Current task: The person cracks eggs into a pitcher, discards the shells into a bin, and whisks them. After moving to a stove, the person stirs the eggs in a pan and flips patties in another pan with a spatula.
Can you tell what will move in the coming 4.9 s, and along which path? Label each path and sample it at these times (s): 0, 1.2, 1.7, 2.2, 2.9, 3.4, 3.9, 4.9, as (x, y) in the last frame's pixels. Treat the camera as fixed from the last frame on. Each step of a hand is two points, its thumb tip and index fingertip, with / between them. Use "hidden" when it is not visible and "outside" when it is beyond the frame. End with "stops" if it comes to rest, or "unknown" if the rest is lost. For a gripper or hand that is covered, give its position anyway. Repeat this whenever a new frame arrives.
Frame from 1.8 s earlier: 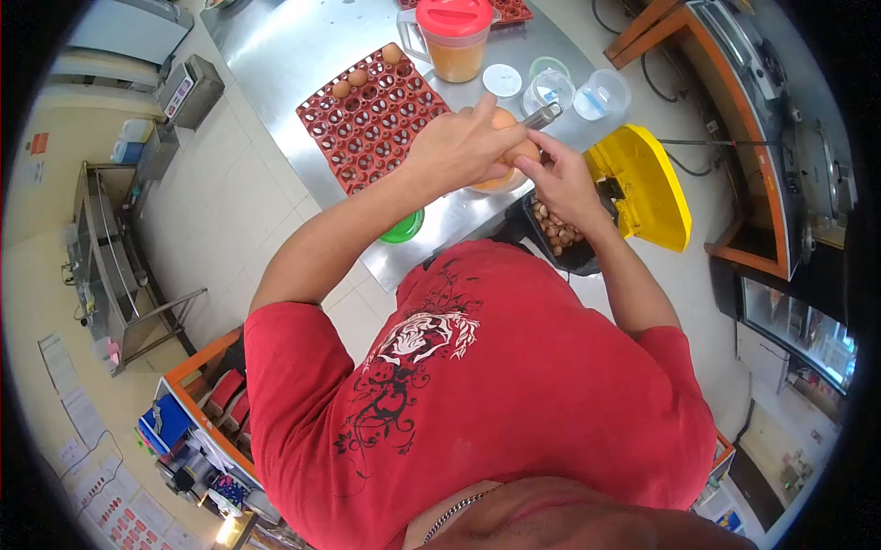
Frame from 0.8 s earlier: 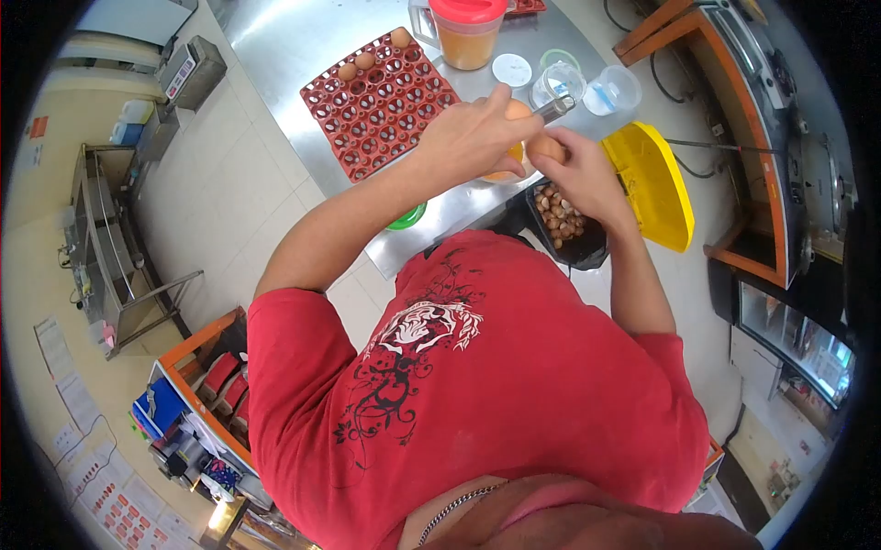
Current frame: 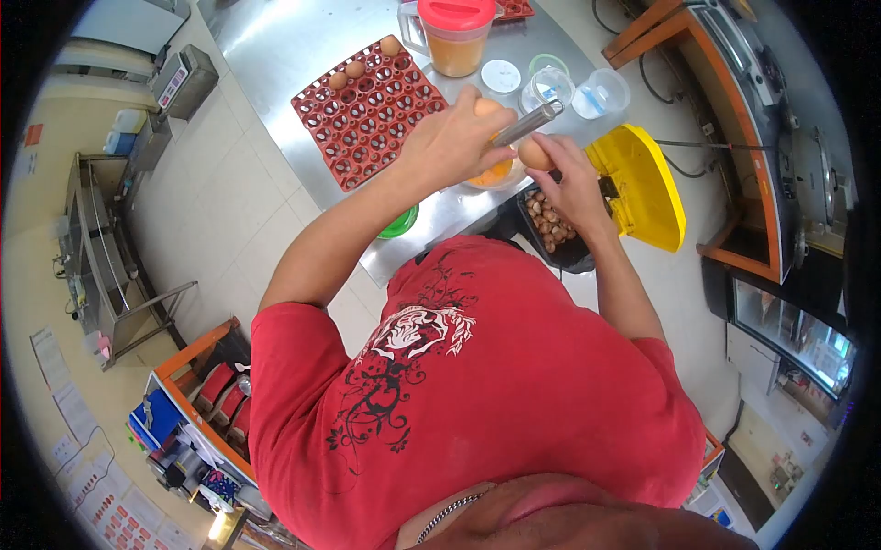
brown egg: (535, 154) (532, 156) (542, 155) (539, 150) (516, 141) (547, 155) hidden hidden
brown egg: (486, 109) (492, 114) hidden hidden hidden hidden (540, 150) (531, 154)
left hand: (506, 159)/(509, 121) (498, 155)/(508, 121) (539, 151)/(537, 107) (515, 159)/(539, 134) (498, 153)/(523, 125) (516, 158)/(535, 122) (523, 128)/(545, 99) (520, 165)/(543, 145)
right hand: (533, 169)/(536, 131) (521, 169)/(526, 138) (530, 171)/(535, 130) (525, 157)/(532, 126) (507, 148)/(507, 126) (539, 169)/(539, 142) (528, 164)/(540, 127) (528, 158)/(522, 133)

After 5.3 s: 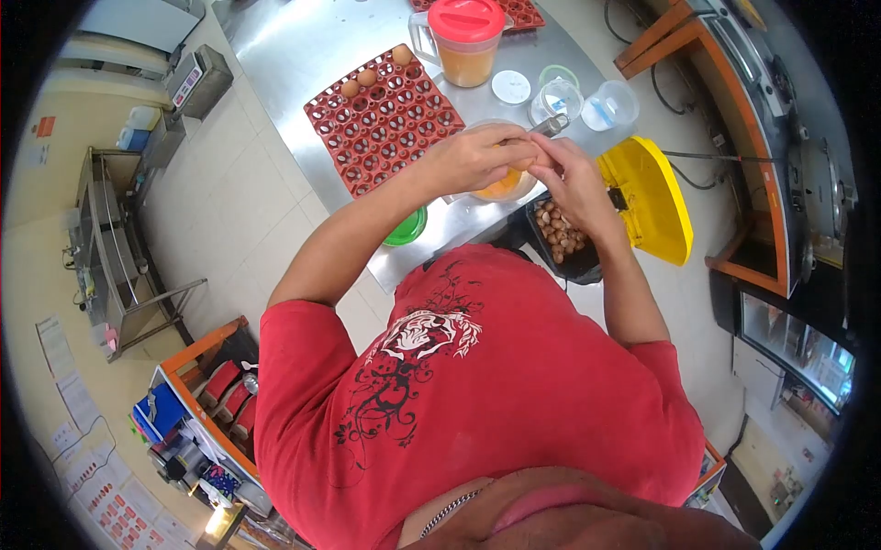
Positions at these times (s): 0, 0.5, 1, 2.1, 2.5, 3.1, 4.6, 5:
brown egg: (530, 154) (573, 202) hidden hidden hidden hidden hidden hidden
brown egg: (401, 55) (401, 55) hidden (587, 129) (552, 157) (510, 144) hidden hidden
brown egg: (366, 77) (366, 77) (366, 77) (371, 67) (370, 100) hidden (551, 149) (534, 152)
brown egg: (350, 88) (350, 88) hidden hidden (350, 74) (490, 115) hidden (500, 140)
left hand: (509, 168)/(538, 151) (417, 99)/(413, 66) (354, 98)/(353, 77) (369, 74)/(359, 57) (347, 61)/(352, 58) (501, 165)/(507, 130) (544, 153)/(528, 131) (518, 170)/(533, 136)
right hand: (537, 167)/(536, 135) (597, 193)/(602, 168) (383, 57)/(374, 51) (563, 137)/(573, 92) (541, 167)/(550, 135) (511, 149)/(504, 137) (539, 163)/(548, 125) (523, 163)/(531, 131)

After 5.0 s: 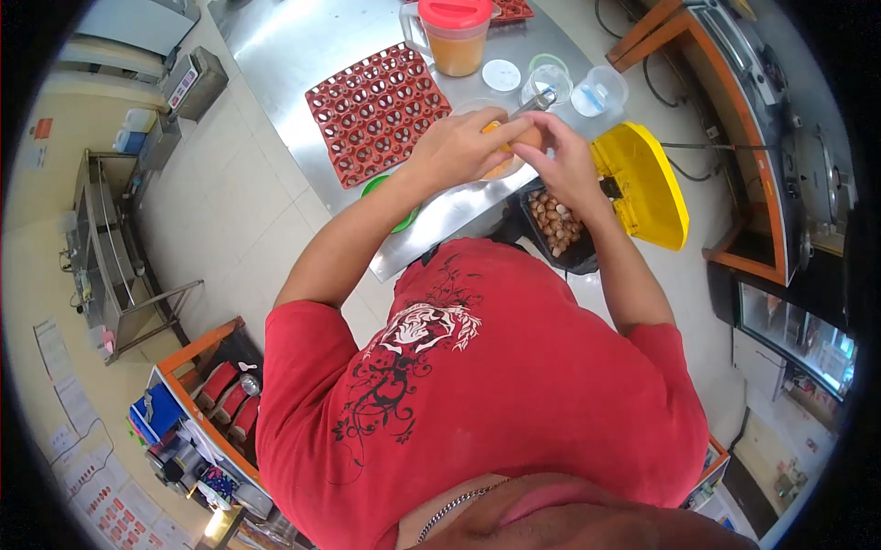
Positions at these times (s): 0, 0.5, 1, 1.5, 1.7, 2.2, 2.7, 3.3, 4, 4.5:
brown egg: (524, 137) (506, 135) hidden hidden hidden hidden hidden hidden hidden hidden
brown egg: (491, 128) (507, 132) (522, 137) (536, 141) (532, 133) (513, 130) hidden hidden hidden hidden
left hand: (509, 154)/(523, 121) (490, 146)/(504, 113) (497, 103)/(496, 94) (519, 141)/(523, 101) (514, 151)/(537, 127) (494, 137)/(515, 112) (584, 289)/(597, 267) (695, 320)/(696, 305) (765, 153)/(764, 144) (745, 41)/(742, 34)
right hand: (514, 148)/(522, 117) (495, 144)/(496, 120) (546, 176)/(547, 128) (537, 155)/(541, 128) (526, 147)/(525, 119) (505, 143)/(503, 112) (570, 270)/(596, 244) (700, 312)/(703, 300) (772, 208)/(769, 203) (785, 60)/(784, 58)

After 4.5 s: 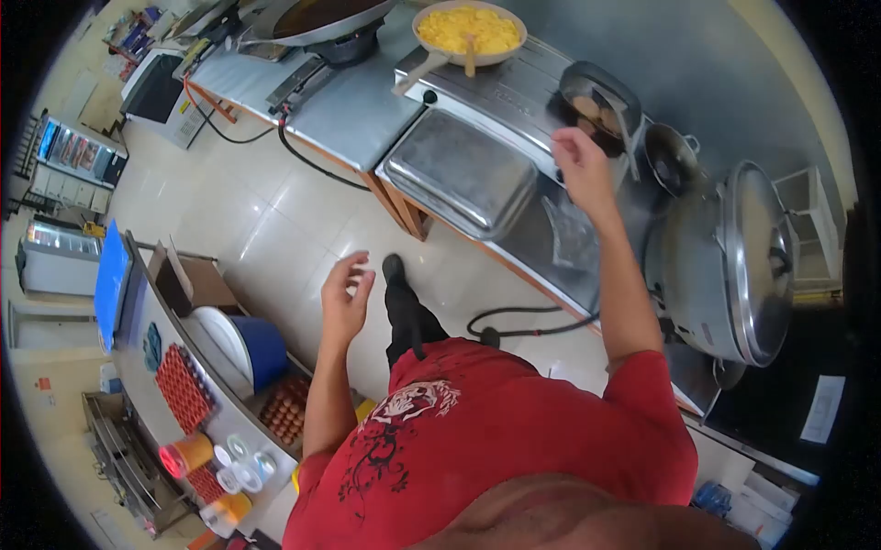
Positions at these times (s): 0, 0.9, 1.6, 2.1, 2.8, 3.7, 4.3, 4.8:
frying pan of scrambled eggs: (469, 33) outside outside outside outside outside outside outside
wooden-handled spatula: (471, 52) (420, 9) outside outside outside outside (500, 4) outside
left hand: (375, 273)/(368, 253) (431, 81)/(424, 95) (430, 80)/(425, 96) (430, 79)/(425, 93) (433, 84)/(428, 98) (434, 79)/(427, 92) (435, 85)/(425, 94) (426, 100)/(423, 93)
right hand: (553, 144)/(554, 137) (464, 44)/(466, 39) (473, 7)/(459, 2) (473, 32)/(460, 22) (498, 32)/(479, 15) (465, 12)/(457, 12) (534, 27)/(540, 31) (489, 19)/(493, 30)

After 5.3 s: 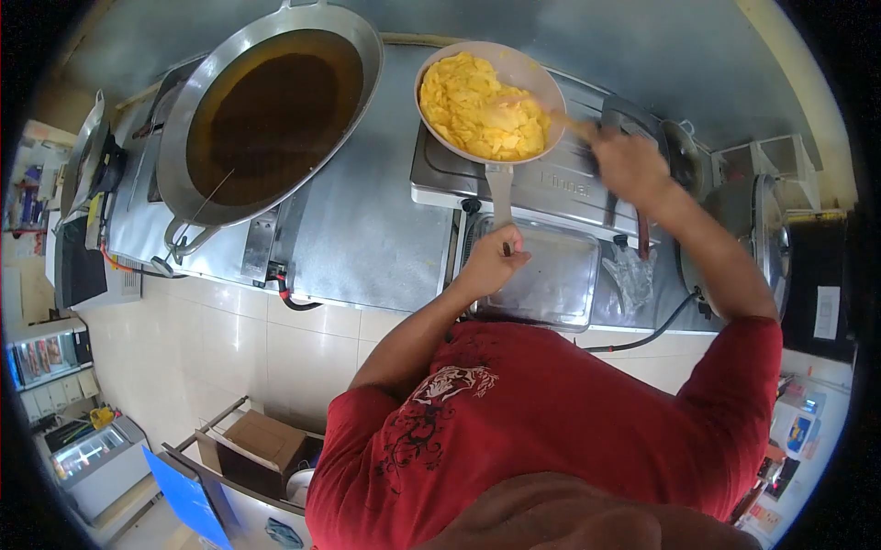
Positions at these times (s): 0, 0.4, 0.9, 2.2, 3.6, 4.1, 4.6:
wooden-handled spatula: (551, 115) (574, 130) (556, 130) (523, 53) (517, 80) (541, 92) (514, 78)
left hand: (523, 258)/(516, 250) (514, 256)/(513, 249) (514, 259)/(511, 251) (508, 264)/(505, 256) (506, 255)/(503, 250) stops
right hand: (606, 153)/(592, 124) (603, 130)/(609, 141) (569, 127)/(566, 136) (548, 53)/(546, 55) (573, 82)/(557, 72) (605, 107)/(578, 95) (560, 94)/(538, 76)

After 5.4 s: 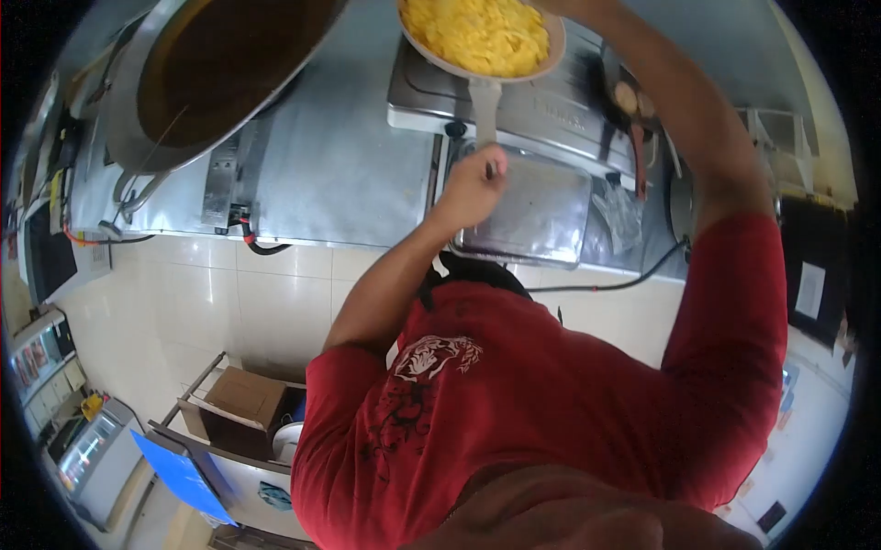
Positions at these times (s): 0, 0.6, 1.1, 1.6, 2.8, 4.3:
wooden-handled spatula: (513, 15) (509, 33) (496, 20) (527, 21) (484, 15) outside
right hand: outside (574, 21)/(532, 12) (553, 39)/(528, 23) (598, 35)/(573, 18) (530, 38)/(498, 19) (539, 18)/(519, 1)

